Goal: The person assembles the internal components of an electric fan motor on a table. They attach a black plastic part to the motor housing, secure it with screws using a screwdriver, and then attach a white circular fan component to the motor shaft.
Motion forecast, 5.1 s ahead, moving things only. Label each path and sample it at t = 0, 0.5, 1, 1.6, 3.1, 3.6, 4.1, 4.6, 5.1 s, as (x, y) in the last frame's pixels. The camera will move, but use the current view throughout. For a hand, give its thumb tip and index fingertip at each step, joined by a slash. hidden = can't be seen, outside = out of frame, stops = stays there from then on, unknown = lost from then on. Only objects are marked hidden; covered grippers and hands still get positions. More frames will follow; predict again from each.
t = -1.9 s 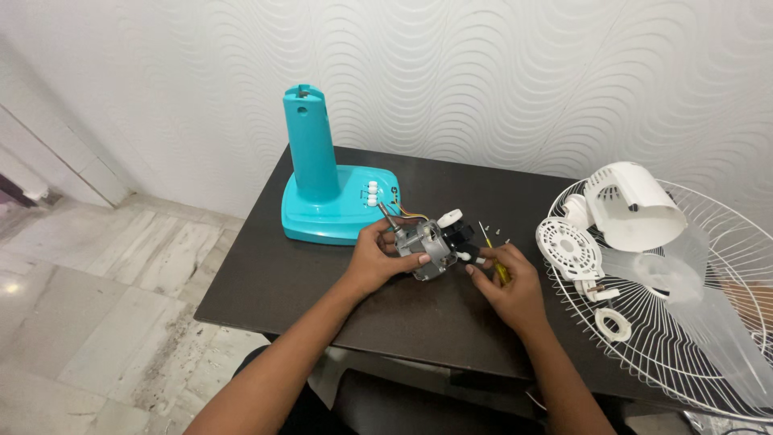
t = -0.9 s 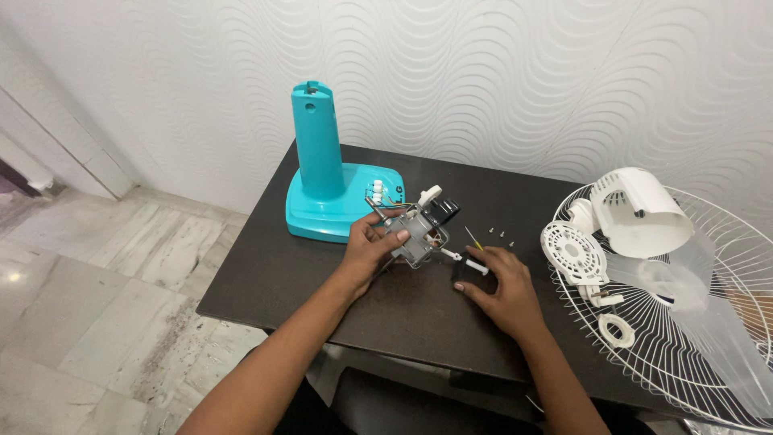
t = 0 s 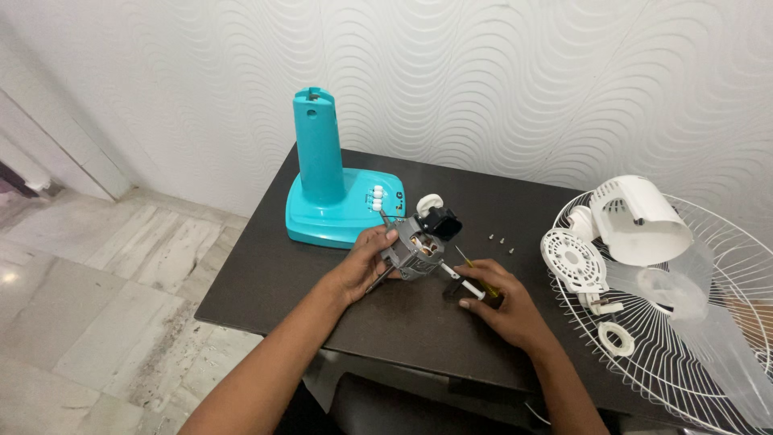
grey metal fan motor: (415, 248) (416, 248) (419, 249) (417, 249) (427, 258) stops
black gearbox cover with white knob: (461, 284) (460, 287) (459, 283) (468, 255) stops
yellow-handled screwdriver: (482, 280) (481, 279) (483, 279) (490, 254) (492, 253) (495, 261) stops
left hand: (395, 230)/(410, 235) (393, 231)/(411, 232) (397, 232)/(413, 234) (394, 229)/(414, 236) (412, 244)/(423, 241) (421, 252)/(424, 243) (424, 258)/(426, 242) (428, 264)/(428, 242) (431, 269)/(427, 237)
right hand: (464, 304)/(454, 270) (476, 311)/(458, 271) (465, 312)/(459, 275) (488, 290)/(482, 248) (466, 266)/(473, 247) (463, 267)/(477, 251) (472, 264)/(482, 254) stops

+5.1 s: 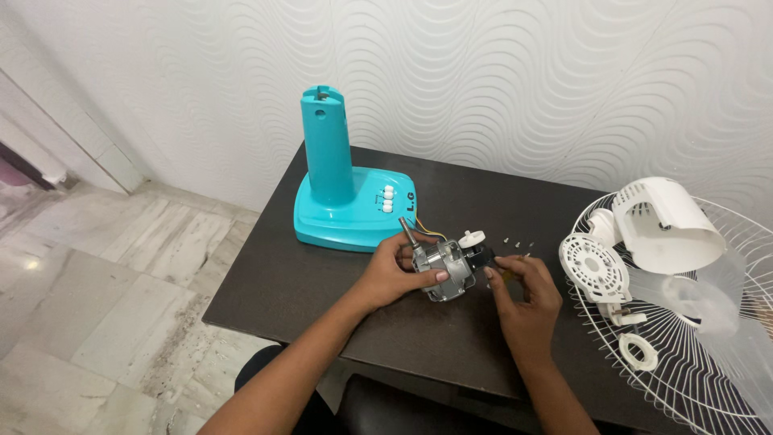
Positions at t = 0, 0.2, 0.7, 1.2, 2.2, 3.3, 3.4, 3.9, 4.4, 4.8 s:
yellow-handled screwdriver: (510, 273) (511, 270) (511, 272) (509, 271) (509, 270) (520, 245) (520, 245) (509, 247) (545, 249) (517, 261)
left hand: (443, 276)/(438, 242) (442, 282)/(435, 238) (448, 285)/(436, 237) (448, 287)/(444, 238) (448, 289)/(442, 236) (445, 291)/(439, 238) (446, 290)/(440, 238) (448, 292)/(441, 239) (449, 296)/(458, 247) (448, 298)/(461, 253)
right hand: (489, 271)/(496, 260) (488, 272)/(493, 260) (489, 273)/(493, 266) (484, 274)/(492, 270) (491, 276)/(496, 265) (516, 251)/(512, 240) (516, 251)/(513, 241) (497, 255)/(498, 246) (534, 238)/(537, 245) (515, 260)/(503, 254)

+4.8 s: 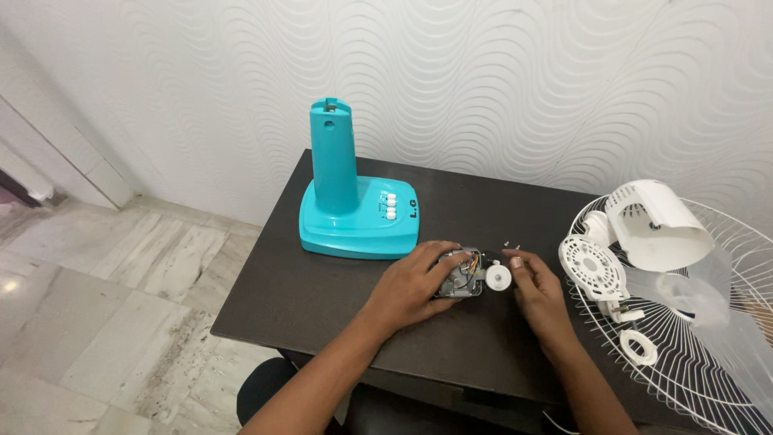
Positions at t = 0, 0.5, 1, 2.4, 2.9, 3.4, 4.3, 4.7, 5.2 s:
grey metal fan motor: (460, 273) (462, 278) (460, 283) (467, 283) (466, 283) (461, 273) (470, 257) (471, 258) (489, 252)
black gearbox cover with white knob: (490, 257) (493, 264) (493, 263) hidden hidden hidden hidden hidden (463, 224)
yellow-handled screwdriver: (518, 262) (514, 267) (518, 276) (527, 264) (528, 266) (529, 267) (517, 282) (474, 297) (507, 277)
left hand: (455, 299)/(467, 255) (452, 301)/(468, 260) (455, 296)/(473, 259) (455, 258)/(464, 251) (493, 243)/(498, 244) (472, 229)/(482, 229) (448, 216)/(461, 215) (447, 218)/(463, 216) (478, 239)/(477, 195)
right hand: (517, 261)/(505, 256) (506, 271)/(491, 261) (506, 286)/(499, 261) (510, 272)/(503, 256) (509, 272)/(503, 256) (511, 271)/(507, 255) (475, 301)/(508, 251) (449, 289)/(499, 248) (473, 284)/(507, 253)

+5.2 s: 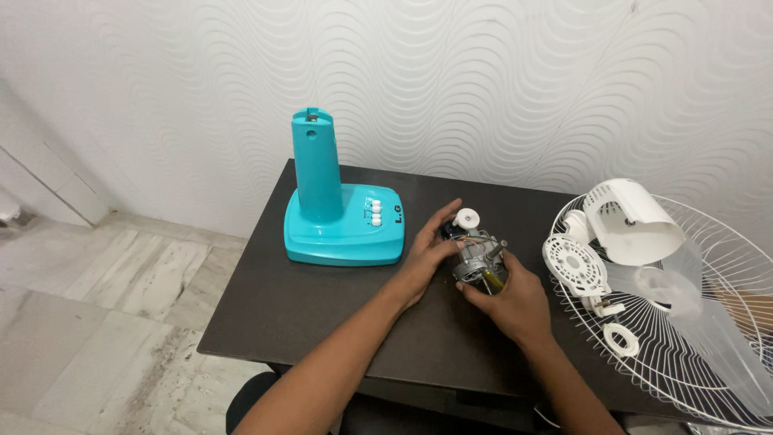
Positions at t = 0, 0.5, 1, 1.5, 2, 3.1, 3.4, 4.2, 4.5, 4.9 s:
grey metal fan motor: (475, 256) (454, 242) (452, 237) (451, 239) (452, 240) (439, 229) (440, 228) (446, 234) (453, 230) (465, 243)
black gearbox cover with white knob: (448, 230) hidden hidden hidden hidden hidden hidden hidden hidden (468, 269)
yellow-handled screwdriver: (493, 280) (494, 240) (651, 224) (604, 265) hidden hidden hidden (512, 258) (518, 272) (525, 289)
white round vented plate: (575, 265) (575, 265) (575, 265) (572, 261) (589, 240) (464, 244) (464, 243) (466, 246) (471, 238) (486, 226)
left hand: (463, 244)/(460, 201) (463, 243)/(447, 203) (452, 233)/(436, 200) (444, 225)/(435, 201) (440, 222)/(432, 203) (435, 212)/(438, 206) (433, 212)/(439, 208) (435, 219)/(445, 210) (429, 228)/(448, 215) (460, 259)/(457, 226)
right hand: (460, 289)/(492, 256) (466, 260)/(488, 235) (622, 213)/(633, 218) (558, 259)/(611, 257) (581, 249)/(594, 249) (481, 243)/(475, 245) (480, 242)/(473, 242) (487, 235)/(498, 230) (491, 227)/(495, 227) (507, 215)/(497, 224)

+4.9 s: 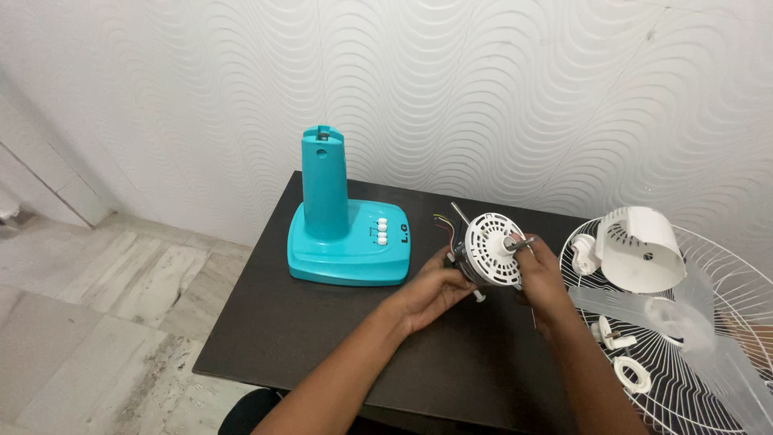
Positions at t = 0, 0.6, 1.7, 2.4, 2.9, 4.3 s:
grey metal fan motor: (471, 263) (480, 268) (476, 278) (469, 293) (473, 296) (478, 298)
black gearbox cover with white knob: (473, 290) (480, 307) (495, 313) hidden hidden hidden
yellow-handled screwdriver: (533, 314) (541, 313) hidden (534, 296) (538, 302) (542, 309)
white round vented plate: (495, 250) (501, 250) (493, 254) (485, 273) (490, 278) (493, 286)
left hand: (466, 280)/(463, 245) (475, 302)/(464, 281) (498, 297)/(437, 212) (486, 310)/(469, 248) (488, 315)/(473, 257) (491, 321)/(481, 266)
right hand: (516, 237)/(505, 245) (520, 247)/(507, 256) (510, 243)/(510, 232) (499, 306)/(522, 247) (486, 318)/(526, 259) (488, 328)/(530, 268)

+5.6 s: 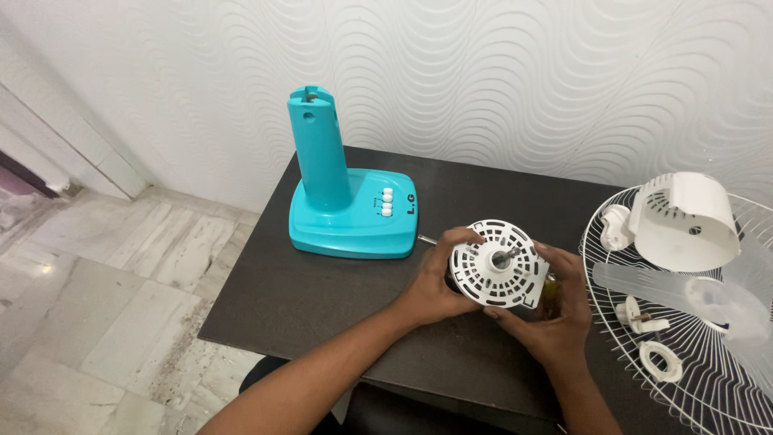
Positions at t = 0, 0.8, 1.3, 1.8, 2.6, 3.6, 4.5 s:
grey metal fan motor: (481, 278) (480, 270) (479, 268) (479, 267) (452, 249) (459, 252) (466, 260)
yellow-handled screwdriver: (550, 290) (549, 286) (538, 281) (540, 283) (554, 260) (529, 292) (521, 282)
white round vented plate: (496, 263) (491, 261) (490, 259) (488, 258) (461, 229) (469, 235) (479, 243)
left hand: (490, 300)/(479, 239) (488, 297)/(478, 247) (484, 296)/(476, 247) (487, 297)/(480, 247) (469, 268)/(450, 220) (477, 273)/(458, 226) (482, 283)/(470, 235)
right hand: (486, 306)/(536, 245) (488, 312)/(522, 240) (492, 311)/(504, 261) (491, 310)/(499, 260) (552, 263)/(547, 251) (526, 299)/(538, 290) (491, 276)/(488, 260)

